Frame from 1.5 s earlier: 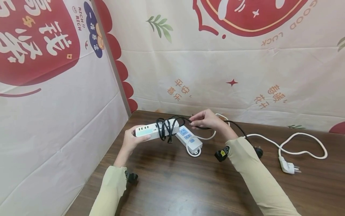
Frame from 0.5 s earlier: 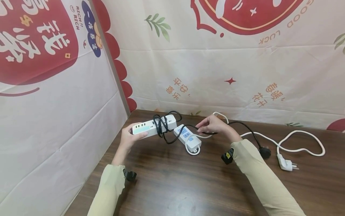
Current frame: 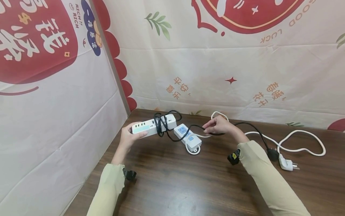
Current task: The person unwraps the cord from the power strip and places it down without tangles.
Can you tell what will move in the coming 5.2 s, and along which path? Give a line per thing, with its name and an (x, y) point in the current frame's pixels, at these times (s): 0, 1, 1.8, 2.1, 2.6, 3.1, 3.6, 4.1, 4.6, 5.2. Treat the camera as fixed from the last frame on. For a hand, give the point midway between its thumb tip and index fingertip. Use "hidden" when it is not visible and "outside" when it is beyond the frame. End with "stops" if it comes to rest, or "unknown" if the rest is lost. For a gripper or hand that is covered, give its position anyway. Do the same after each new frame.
right hand: (210, 130) (223, 134) (237, 136) (234, 134) (227, 123) (215, 120) (200, 121) (190, 121) (184, 125) (185, 121)

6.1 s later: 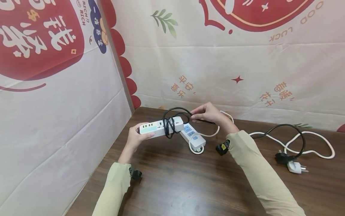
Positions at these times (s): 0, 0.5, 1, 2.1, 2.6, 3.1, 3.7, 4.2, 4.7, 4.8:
right hand: (197, 116) (202, 118) (206, 122) (217, 131) (225, 132) (232, 133) (236, 137) (228, 131) (219, 125) (217, 124)

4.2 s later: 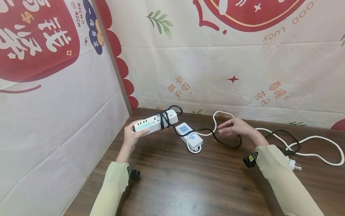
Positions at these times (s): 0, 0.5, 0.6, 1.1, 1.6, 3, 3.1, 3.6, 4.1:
right hand: (224, 130) (216, 124) (214, 124) (200, 123) (189, 125) (180, 129) (181, 127) (184, 124) (186, 120)

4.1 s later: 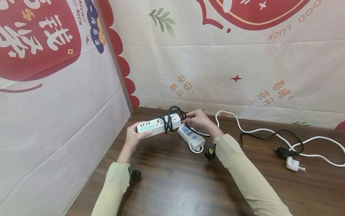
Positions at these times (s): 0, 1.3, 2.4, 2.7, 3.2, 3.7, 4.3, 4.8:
right hand: (188, 120) (206, 126) (228, 133) (233, 133) (238, 134) (236, 137) (232, 131) (223, 128)

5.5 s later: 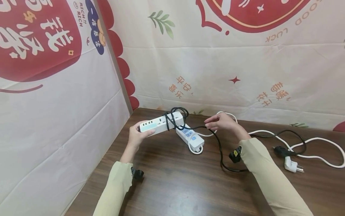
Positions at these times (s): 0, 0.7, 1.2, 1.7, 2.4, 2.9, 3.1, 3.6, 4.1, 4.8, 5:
right hand: (211, 124) (200, 121) (193, 122) (189, 127) (189, 121) (191, 115) (193, 115) (202, 117) (214, 120) (226, 125) (227, 125)

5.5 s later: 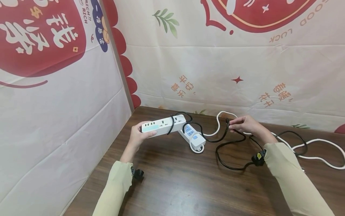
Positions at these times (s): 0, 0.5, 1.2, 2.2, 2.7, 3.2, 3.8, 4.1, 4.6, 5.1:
right hand: (234, 126) (241, 126) (252, 125) (271, 128) (269, 128) (266, 117) (239, 113) (228, 113) (216, 113) (208, 115)

